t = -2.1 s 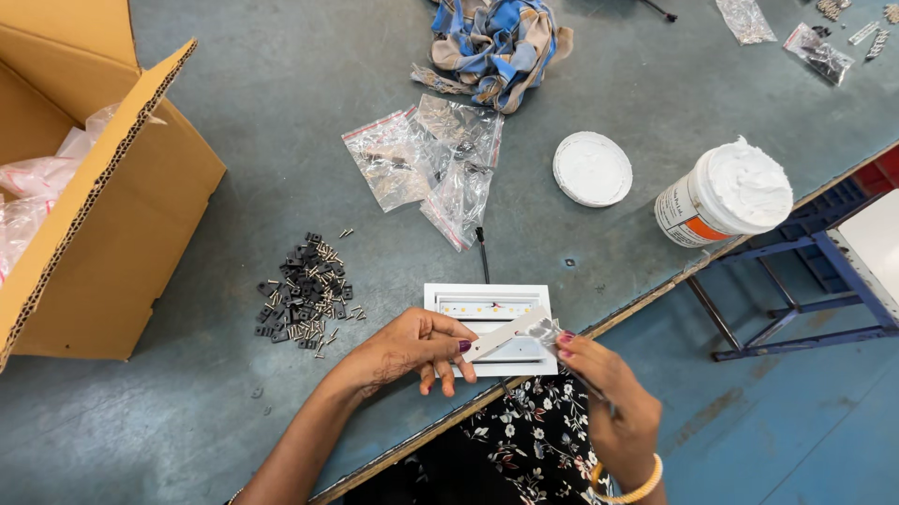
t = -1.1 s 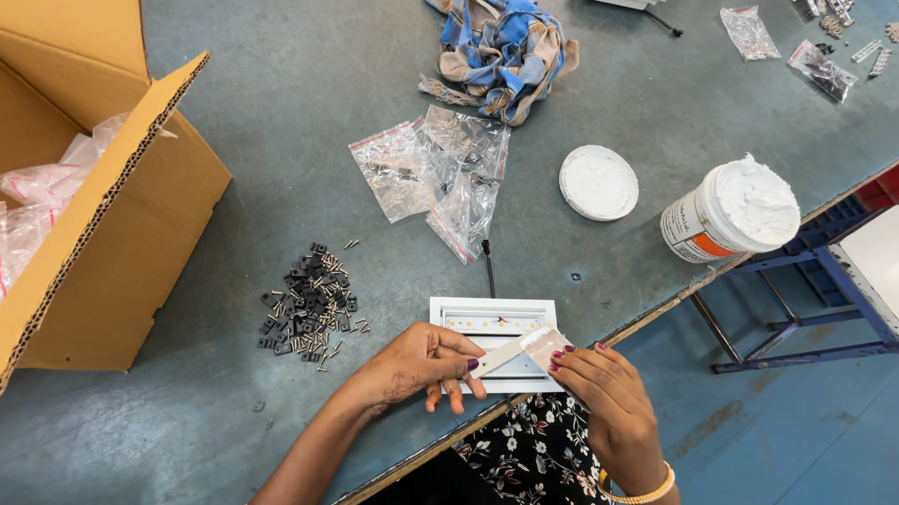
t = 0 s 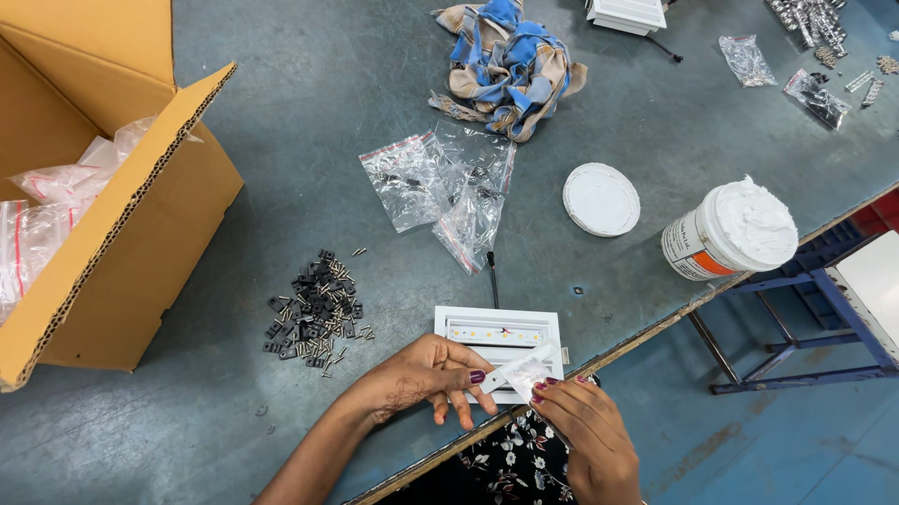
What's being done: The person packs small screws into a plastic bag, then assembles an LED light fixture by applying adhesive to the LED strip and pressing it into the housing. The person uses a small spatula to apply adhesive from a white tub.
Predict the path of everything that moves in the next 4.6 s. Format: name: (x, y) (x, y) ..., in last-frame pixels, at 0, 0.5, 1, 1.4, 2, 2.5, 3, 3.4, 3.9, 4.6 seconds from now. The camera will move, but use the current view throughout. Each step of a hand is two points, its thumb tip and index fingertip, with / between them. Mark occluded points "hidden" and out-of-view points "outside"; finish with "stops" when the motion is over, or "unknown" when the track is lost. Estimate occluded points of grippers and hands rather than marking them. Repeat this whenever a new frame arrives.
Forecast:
small flat spatula: (534, 383) (524, 389) (524, 400) (518, 398) (552, 360) (568, 383) (560, 362) (574, 375) (544, 380) (526, 390)
right hand: (575, 422)/(543, 397) (561, 423)/(533, 398) (557, 440)/(535, 416) (549, 428)/(524, 408) (595, 394)/(560, 369) (616, 419)/(580, 391) (602, 395)/(566, 369) (613, 413)/(580, 385) (575, 413)/(547, 391) (565, 427)/(535, 402)

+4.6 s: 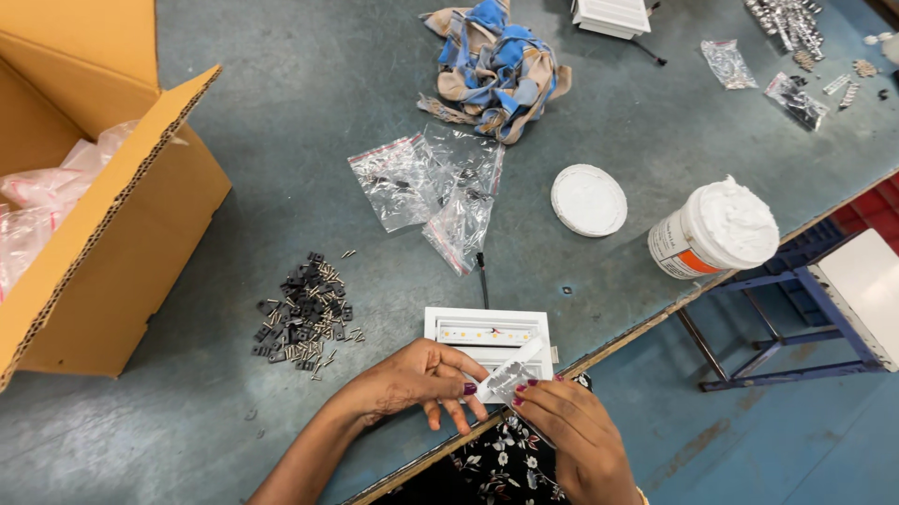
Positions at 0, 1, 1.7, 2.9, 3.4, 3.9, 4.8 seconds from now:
small flat spatula: (517, 389) (519, 412) (536, 402) (523, 387) (525, 404) (516, 410) (545, 359)
right hand: (556, 425)/(526, 401) (558, 452)/(530, 425) (577, 432)/(551, 414) (569, 428)/(536, 401) (570, 440)/(537, 416) (558, 449)/(526, 427) (588, 392)/(556, 368)

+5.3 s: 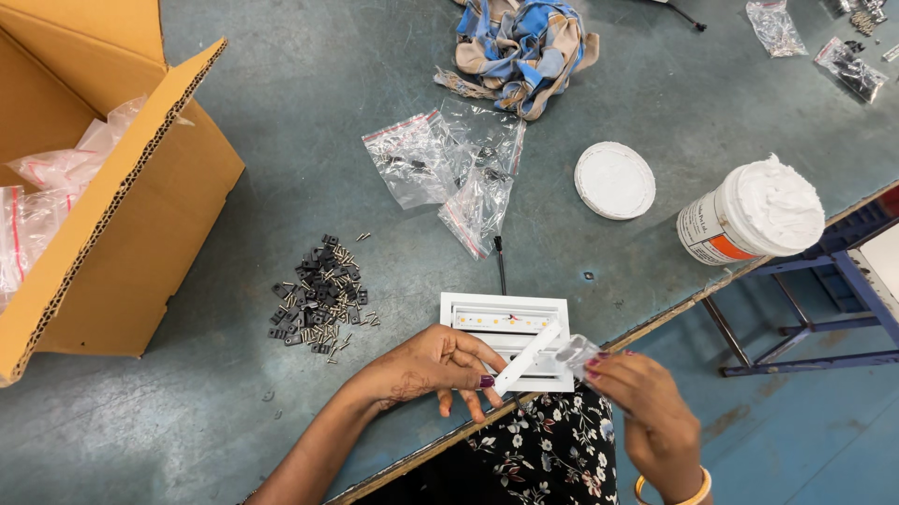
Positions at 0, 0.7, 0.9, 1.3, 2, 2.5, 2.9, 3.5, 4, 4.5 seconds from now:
white LED strip: (528, 356) (518, 356) (514, 353) (512, 351) (517, 367) (521, 368) (523, 371) (522, 371) (514, 368) (509, 367)
small flat spatula: (584, 359) (626, 229) stops
left hand: (480, 381)/(502, 369) (473, 380)/(493, 370) (466, 377)/(488, 367) (459, 368)/(481, 360) (468, 374)/(475, 362) (471, 378)/(471, 371) (472, 390)/(470, 379) (474, 390)/(465, 379) (471, 380)/(465, 360) (470, 377)/(464, 354)
right hand: (629, 393)/(601, 372) (635, 256)/(624, 223) (624, 282)/(619, 239) (559, 343)/(547, 320) (566, 366)/(576, 353) (566, 366)/(574, 358) (566, 366)/(575, 360) (564, 385)/(565, 356) (561, 387)/(558, 361) (553, 384)/(552, 363)

